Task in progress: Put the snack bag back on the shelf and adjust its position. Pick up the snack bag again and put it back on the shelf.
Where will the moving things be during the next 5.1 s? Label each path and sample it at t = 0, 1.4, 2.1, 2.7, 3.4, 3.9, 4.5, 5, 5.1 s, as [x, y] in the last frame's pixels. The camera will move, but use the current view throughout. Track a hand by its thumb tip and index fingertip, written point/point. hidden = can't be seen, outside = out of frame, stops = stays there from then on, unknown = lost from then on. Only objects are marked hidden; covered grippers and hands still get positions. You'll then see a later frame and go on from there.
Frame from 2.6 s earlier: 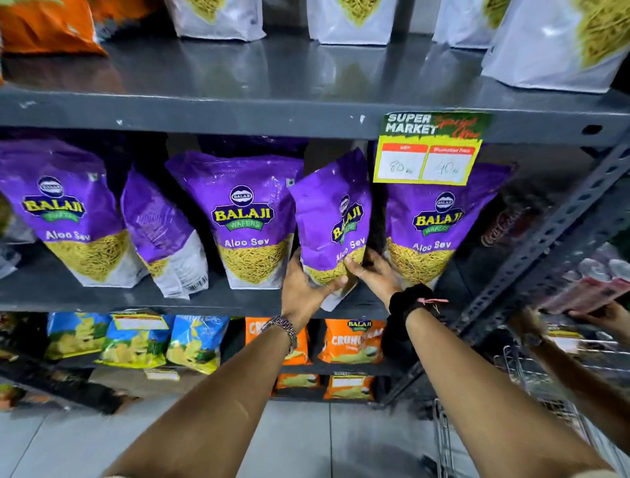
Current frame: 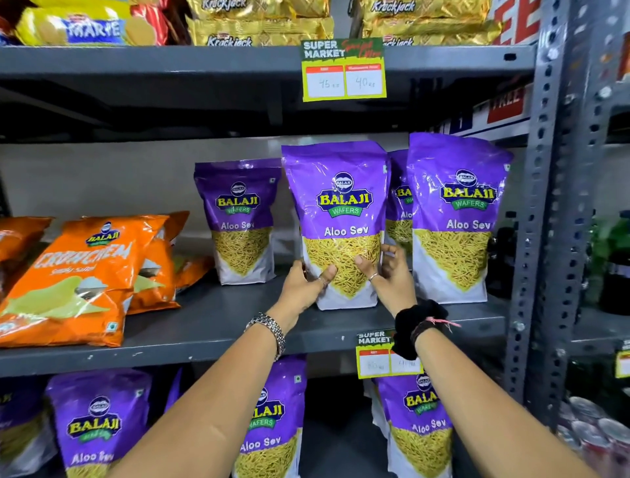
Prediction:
purple Balaji Aloo Sev bag: hidden [167, 458] [185, 419] [186, 452] [36, 418] [83, 224] [194, 229] [211, 226] [211, 226]
left hand: [334, 266]/[320, 263] [156, 379]/[150, 372] [153, 466]/[165, 468] outside/[172, 469] outside/[60, 434] [99, 306]/[97, 263] [190, 271]/[177, 256] [212, 282]/[194, 256] [211, 284]/[193, 258]
right hand: [353, 257]/[374, 250] [264, 384]/[270, 373] outside/[202, 440] outside outside/[85, 472] [162, 270]/[182, 259] [246, 266]/[249, 255] [252, 267]/[249, 264] [250, 269]/[249, 266]

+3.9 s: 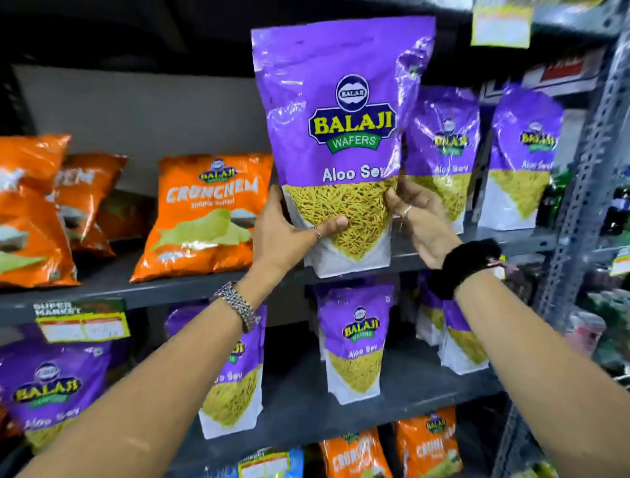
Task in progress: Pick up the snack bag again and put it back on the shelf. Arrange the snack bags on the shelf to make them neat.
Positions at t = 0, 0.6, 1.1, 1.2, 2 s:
purple Balaji Aloo Sev bag: [345, 148] [341, 168] [344, 167] [344, 167] [359, 188]
left hand: [349, 220]/[305, 190] [349, 203]/[312, 195] [344, 217]/[317, 196] [344, 219]/[317, 198] [340, 250]/[322, 233]
right hand: [382, 192]/[376, 187] [365, 204]/[359, 196] [362, 207]/[357, 205] [361, 208]/[357, 207] [399, 236]/[400, 218]

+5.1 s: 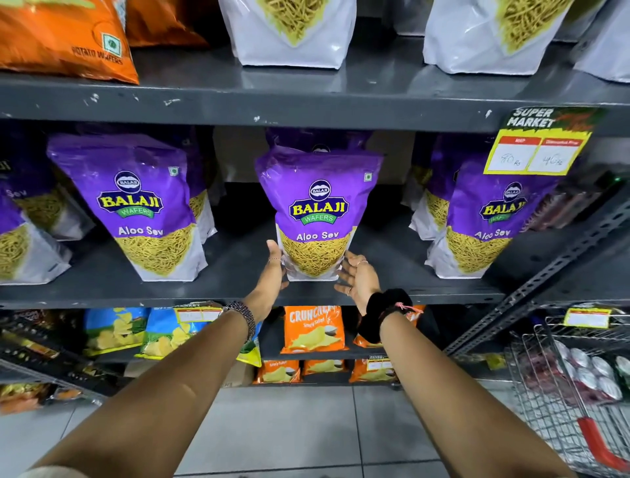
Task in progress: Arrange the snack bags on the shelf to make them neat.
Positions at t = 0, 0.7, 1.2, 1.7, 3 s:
purple Balaji Aloo Sev bag: [317, 214] [342, 219] stops
purple Balaji Aloo Sev bag: [136, 209] [136, 209] [136, 208] [132, 210] [111, 211]
purple Balaji Aloo Sev bag: [22, 241] [22, 241] [22, 241] [22, 241] [52, 212]
left hand: [273, 239]/[290, 245] [96, 250]/[120, 262] [93, 234]/[144, 241] [90, 239]/[137, 241] outside
right hand: [349, 261]/[340, 254] [233, 254]/[232, 254] [193, 236]/[192, 238] [187, 240]/[186, 244] [16, 236]/[28, 239]

